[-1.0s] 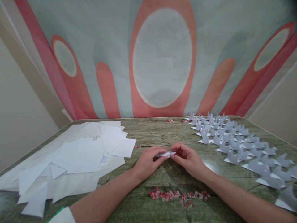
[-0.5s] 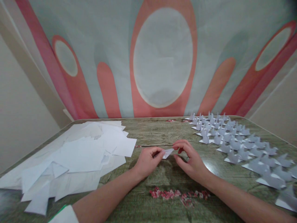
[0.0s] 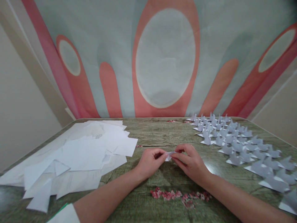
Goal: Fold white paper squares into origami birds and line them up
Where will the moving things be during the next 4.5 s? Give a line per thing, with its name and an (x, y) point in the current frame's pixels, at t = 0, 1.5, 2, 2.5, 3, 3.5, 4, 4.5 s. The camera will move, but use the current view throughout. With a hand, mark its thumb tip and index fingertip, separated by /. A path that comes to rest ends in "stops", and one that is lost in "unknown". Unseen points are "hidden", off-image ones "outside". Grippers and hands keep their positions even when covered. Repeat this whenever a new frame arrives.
left hand: (168, 156)/(169, 159) (171, 159)/(173, 158) (170, 155)/(171, 155) (171, 158)/(172, 153) (169, 159)/(172, 155) (170, 160)/(172, 156) (169, 161)/(173, 154) (169, 157)/(174, 153)

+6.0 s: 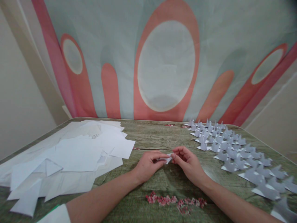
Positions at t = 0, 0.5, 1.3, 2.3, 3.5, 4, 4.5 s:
white origami bird: (167, 159) (166, 158) (165, 161) (163, 165) (163, 165) (162, 166) (164, 163)
left hand: (167, 163)/(172, 159) (166, 160)/(167, 156) (167, 163)/(168, 158) (170, 162)/(169, 162) stops
right hand: (173, 155)/(174, 153) (172, 157)/(173, 154) (172, 158)/(171, 156) (171, 160)/(170, 163) (171, 161)/(171, 164) (170, 162)/(171, 166) (168, 164)/(169, 169)

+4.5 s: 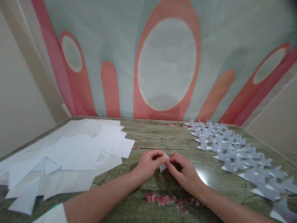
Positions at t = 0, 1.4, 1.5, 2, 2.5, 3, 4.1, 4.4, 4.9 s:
left hand: (169, 157)/(168, 163) (168, 158)/(168, 160) (168, 156)/(169, 159) (169, 160)/(168, 156) (168, 158)/(165, 159) (168, 162)/(167, 163) (166, 162)/(166, 163) (166, 162)/(165, 164) (167, 164)/(167, 162)
right hand: (168, 163)/(169, 169) (171, 158)/(173, 165) (172, 157)/(172, 163) (169, 159)/(169, 166) (171, 158)/(173, 161) (170, 161)/(173, 167) (171, 161)/(173, 168) (171, 162)/(172, 169) (170, 160)/(171, 167)

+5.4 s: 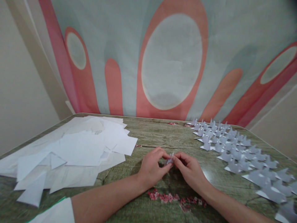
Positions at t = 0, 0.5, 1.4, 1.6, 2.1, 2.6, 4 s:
white origami bird: (170, 161) (167, 161) (168, 156) (169, 156) (169, 156) (169, 155) (168, 158)
left hand: (172, 163)/(170, 161) (170, 164)/(171, 159) (169, 155)/(165, 150) (169, 156)/(165, 150) (167, 155)/(170, 154) (167, 156)/(170, 153) (165, 163)/(170, 160)
right hand: (173, 157)/(172, 164) (173, 157)/(172, 162) (173, 157)/(175, 154) (173, 156)/(176, 156) (172, 158)/(175, 157) (171, 161)/(177, 160) (174, 163)/(168, 162)

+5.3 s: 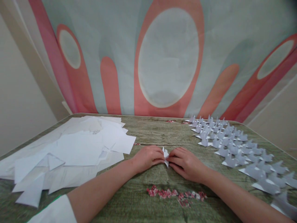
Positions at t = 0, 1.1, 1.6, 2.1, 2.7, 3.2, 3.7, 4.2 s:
left hand: (166, 162)/(167, 164) (164, 157)/(168, 149) (163, 158)/(166, 150) (162, 164)/(167, 160) (162, 166)/(167, 160) (162, 166)/(167, 162) (163, 165)/(167, 160) (163, 165)/(168, 158)
right hand: (171, 165)/(166, 163) (169, 154)/(169, 157) (169, 154)/(169, 157) (169, 154)/(169, 156) (170, 155)/(171, 157) (170, 155)/(170, 157) (171, 155)/(171, 157) (177, 164)/(167, 161)

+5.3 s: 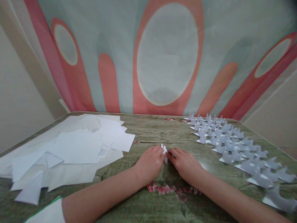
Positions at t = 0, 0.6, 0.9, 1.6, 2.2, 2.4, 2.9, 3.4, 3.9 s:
left hand: (164, 160)/(165, 157) (162, 161)/(166, 155) (162, 162)/(166, 158) (160, 161)/(165, 158) (162, 156)/(161, 141) (163, 157)/(162, 140) (163, 156)/(163, 139) (163, 153)/(163, 142) (164, 157)/(166, 154)
right hand: (173, 161)/(167, 157) (172, 158)/(166, 155) (173, 157)/(164, 151) (174, 155)/(165, 152) (167, 156)/(168, 154) (167, 156)/(167, 154) (167, 155)/(167, 158) (169, 155)/(168, 156) (170, 156)/(168, 158)

